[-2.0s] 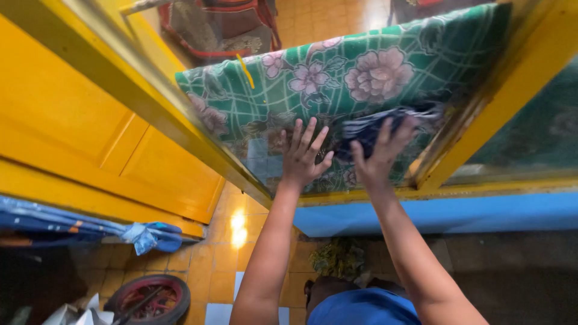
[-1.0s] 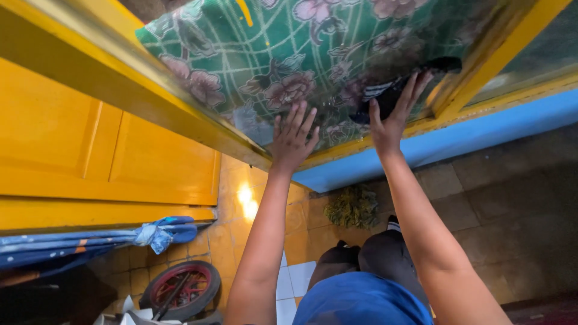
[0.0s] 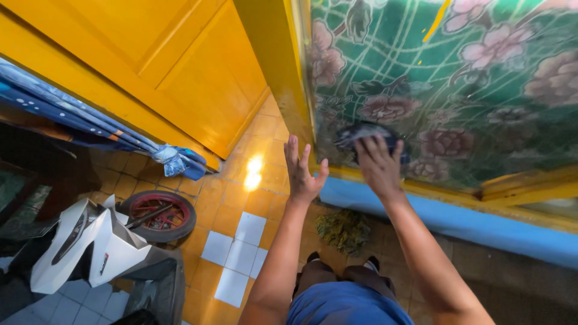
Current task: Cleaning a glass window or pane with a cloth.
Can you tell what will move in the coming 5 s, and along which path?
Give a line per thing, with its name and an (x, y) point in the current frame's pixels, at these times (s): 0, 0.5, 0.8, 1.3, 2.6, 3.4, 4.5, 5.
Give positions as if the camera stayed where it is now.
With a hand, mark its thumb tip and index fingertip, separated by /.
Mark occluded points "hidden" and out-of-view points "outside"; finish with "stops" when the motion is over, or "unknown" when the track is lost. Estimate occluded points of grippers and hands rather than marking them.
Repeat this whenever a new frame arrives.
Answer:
dark blue striped cloth: (370, 144) (420, 83) outside outside outside outside outside outside
left hand: (325, 160)/(308, 145) (375, 120)/(366, 98) (419, 88)/(430, 51) (468, 17)/outside (458, 3)/outside (443, 13)/outside (433, 28)/outside (481, 85)/outside
right hand: (362, 155)/(357, 140) (398, 102)/(408, 74) (558, 60)/outside outside outside (476, 39)/outside (542, 18)/outside (458, 36)/outside

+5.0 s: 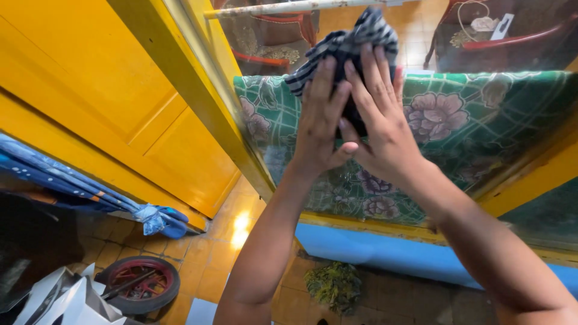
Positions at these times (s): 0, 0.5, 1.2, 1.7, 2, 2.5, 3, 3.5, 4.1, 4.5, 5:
dark blue striped cloth: (349, 68) (301, 76) (331, 75) (338, 90) (370, 80) (383, 70) (348, 64) (342, 76) (322, 58) (352, 89) (373, 81)
left hand: (360, 148)/(354, 90) (340, 102)/(304, 62) (372, 104)/(350, 64) (380, 116)/(365, 79) (404, 108)/(390, 66) (417, 101)/(402, 55) (382, 89)/(354, 54) (384, 104)/(360, 65) (363, 73)/(324, 37) (390, 113)/(376, 75) (408, 106)/(400, 67)
right hand: (343, 117)/(353, 65) (432, 108)/(451, 61) (436, 102)/(460, 57) (446, 96)/(468, 50) (445, 98)/(467, 53) (446, 97)/(464, 49) (442, 103)/(456, 58) (433, 108)/(448, 66) stops

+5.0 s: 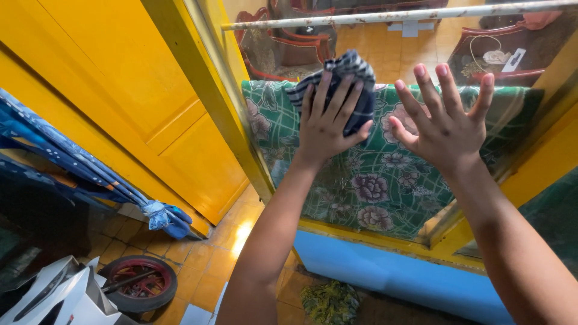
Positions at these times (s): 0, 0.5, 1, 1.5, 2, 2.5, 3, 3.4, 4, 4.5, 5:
dark blue striped cloth: (336, 94) (329, 69) (267, 71) (272, 90) (261, 64) outside outside (419, 46) (424, 56) (370, 76) (353, 70)
left hand: (369, 118)/(357, 82) (363, 90)/(328, 53) (307, 89)/(278, 56) (305, 109)/(286, 75) (285, 92)/(276, 54) (252, 34)/outside (286, 51)/outside (294, 52)/outside (292, 56)/(278, 3) (295, 63)/(283, 14) (294, 65)/(278, 19)
right hand: (395, 121)/(400, 83) (394, 119)/(399, 82) (396, 120)/(401, 81) (389, 106)/(388, 70) (351, 94)/(348, 54) (265, 64)/(250, 34) (382, 30)/outside (369, 78)/(399, 33) (378, 87)/(406, 44) (334, 108)/(337, 72) (317, 105)/(316, 67)

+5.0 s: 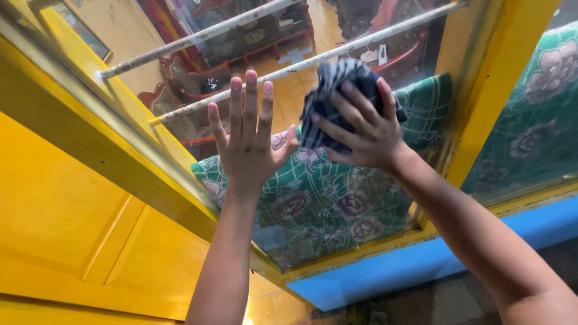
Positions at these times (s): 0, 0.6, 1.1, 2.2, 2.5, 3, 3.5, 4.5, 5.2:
dark blue striped cloth: (348, 107) (350, 103) (371, 97) (394, 99) (347, 138) (352, 124) (375, 103) (351, 123) (376, 104)
left hand: (289, 123)/(269, 86) (290, 129)/(273, 93) (295, 143)/(281, 112) (292, 152)/(277, 124) (291, 152)/(277, 125) (291, 153)/(276, 126) (290, 152)/(277, 125) (287, 153)/(275, 124) (283, 153)/(271, 126)
right hand: (321, 151)/(313, 116) (320, 137)/(326, 99) (333, 130)/(346, 93) (352, 131)/(376, 95) (323, 167)/(321, 137) (322, 156)/(329, 123) (337, 131)/(358, 95) (322, 162)/(322, 129) (336, 132)/(361, 93)

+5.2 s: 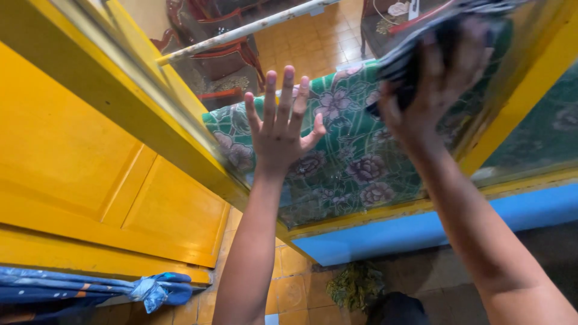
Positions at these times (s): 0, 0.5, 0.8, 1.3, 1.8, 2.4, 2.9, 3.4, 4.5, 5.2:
dark blue striped cloth: (438, 56) (462, 73) (384, 136) (382, 143) (374, 138) (329, 144) (272, 149) (249, 140) (244, 140) (227, 158)
left hand: (316, 111)/(306, 78) (315, 115)/(307, 84) (313, 125)/(299, 99) (332, 142)/(326, 121) (334, 143)/(327, 122) (280, 167)/(273, 148) (220, 172)/(204, 156) (219, 176)/(202, 157) (283, 154)/(240, 131) (264, 159)/(218, 145)
right hand: (380, 89)/(422, 41) (407, 108)/(433, 70) (368, 164)/(356, 147) (367, 168)/(358, 155) (360, 161)/(355, 143) (314, 174)/(301, 153) (262, 173)/(244, 159) (240, 171)/(227, 148) (332, 127)/(319, 99) (326, 130)/(313, 108)

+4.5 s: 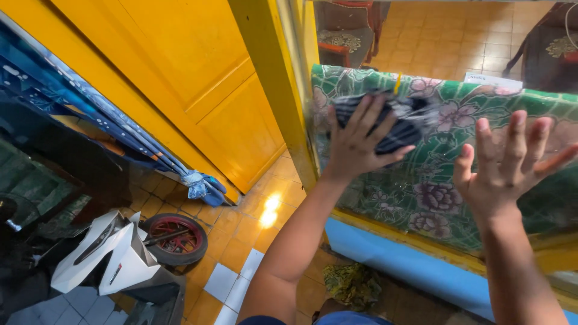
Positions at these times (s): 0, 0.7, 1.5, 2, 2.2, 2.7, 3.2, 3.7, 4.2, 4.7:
dark blue striped cloth: (384, 122) (354, 128) (345, 97) (349, 108) (389, 112) (372, 90) (359, 110) (439, 123) (518, 138) (553, 155)
left hand: (409, 151)/(391, 113) (383, 145)/(357, 113) (373, 118)/(344, 82) (384, 130)/(355, 94) (417, 135)/(388, 95) (410, 110)/(368, 72) (394, 125)/(359, 91) (461, 146)/(449, 106) (530, 167)/(547, 128) (551, 182)/outside
right hand: (471, 149)/(481, 117) (462, 149)/(467, 122) (463, 152)/(474, 123) (465, 153)/(474, 126) (466, 153)/(475, 126) (465, 154)/(473, 126) (465, 158)/(469, 131) (518, 180)/(525, 157) outside outside

